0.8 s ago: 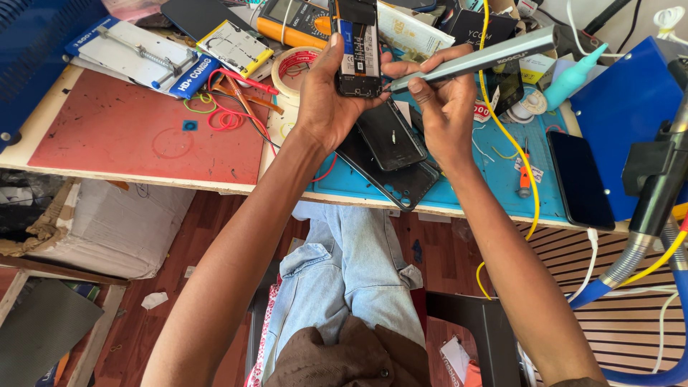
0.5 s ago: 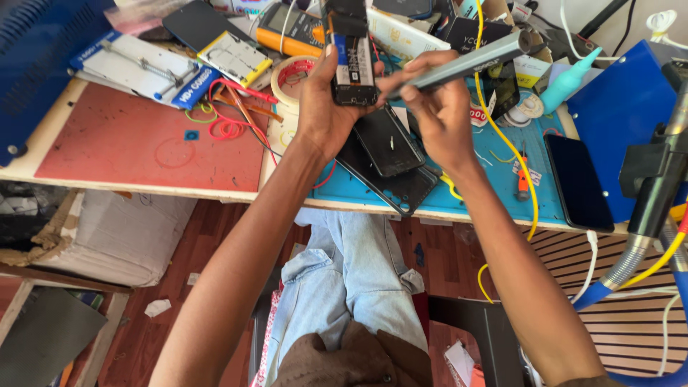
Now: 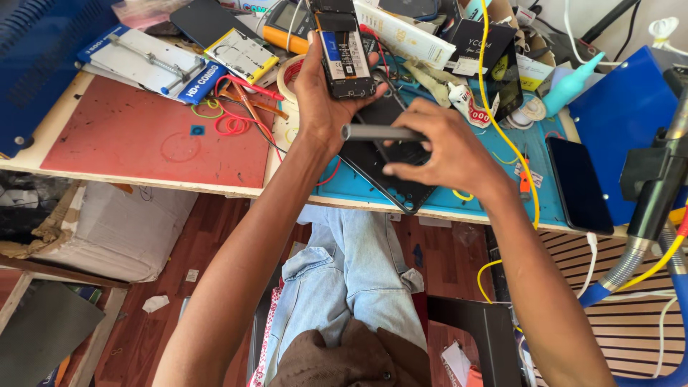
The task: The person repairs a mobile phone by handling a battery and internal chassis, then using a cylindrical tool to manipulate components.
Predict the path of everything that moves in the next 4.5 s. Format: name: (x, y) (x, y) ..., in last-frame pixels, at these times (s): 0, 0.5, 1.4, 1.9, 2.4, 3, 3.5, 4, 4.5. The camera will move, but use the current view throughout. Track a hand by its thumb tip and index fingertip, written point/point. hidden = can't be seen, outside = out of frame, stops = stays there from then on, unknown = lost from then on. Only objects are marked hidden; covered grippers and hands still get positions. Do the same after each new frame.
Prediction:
opened phone with exposed battery: (342, 39) (343, 42) (341, 43) (352, 54) (389, 103) (389, 99) (386, 94) (382, 94) (377, 100)
gray cylindrical electric screwdriver: (387, 133) (376, 156) (379, 153) (401, 121) (476, 19) (495, 22) (484, 26) (464, 36) (489, 23)
left hand: (309, 37)/(354, 37) (303, 37)/(354, 33) (299, 36)/(351, 31) (308, 31)/(365, 19) (356, 44)/(410, 46) (375, 32)/(426, 27) (370, 30)/(422, 21) (369, 33)/(417, 22) (359, 32)/(416, 26)
right hand: (386, 174)/(393, 142) (384, 175)/(387, 158) (392, 169)/(388, 155) (399, 137)/(403, 132) (433, 36)/(434, 34) (443, 37)/(444, 35) (433, 43)/(434, 40) (424, 43)/(431, 43) (429, 53)/(425, 42)

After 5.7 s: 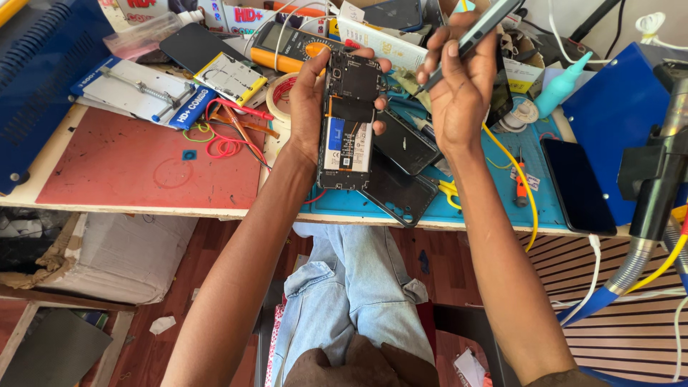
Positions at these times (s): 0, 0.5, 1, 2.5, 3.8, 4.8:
gray cylindrical electric screwdriver: (473, 37) (508, 46) (494, 51) (492, 59) (490, 53) (487, 50)
left hand: (324, 49)/(368, 53) (328, 52)/(372, 56) (328, 52)/(373, 56) (330, 53)/(374, 58) (331, 55)/(376, 64) (332, 55)/(376, 66)
right hand: (449, 46)/(459, 26) (440, 58)/(459, 46) (421, 67)/(443, 55) (418, 71)/(438, 57) (418, 67)/(435, 58) (415, 65)/(432, 54)

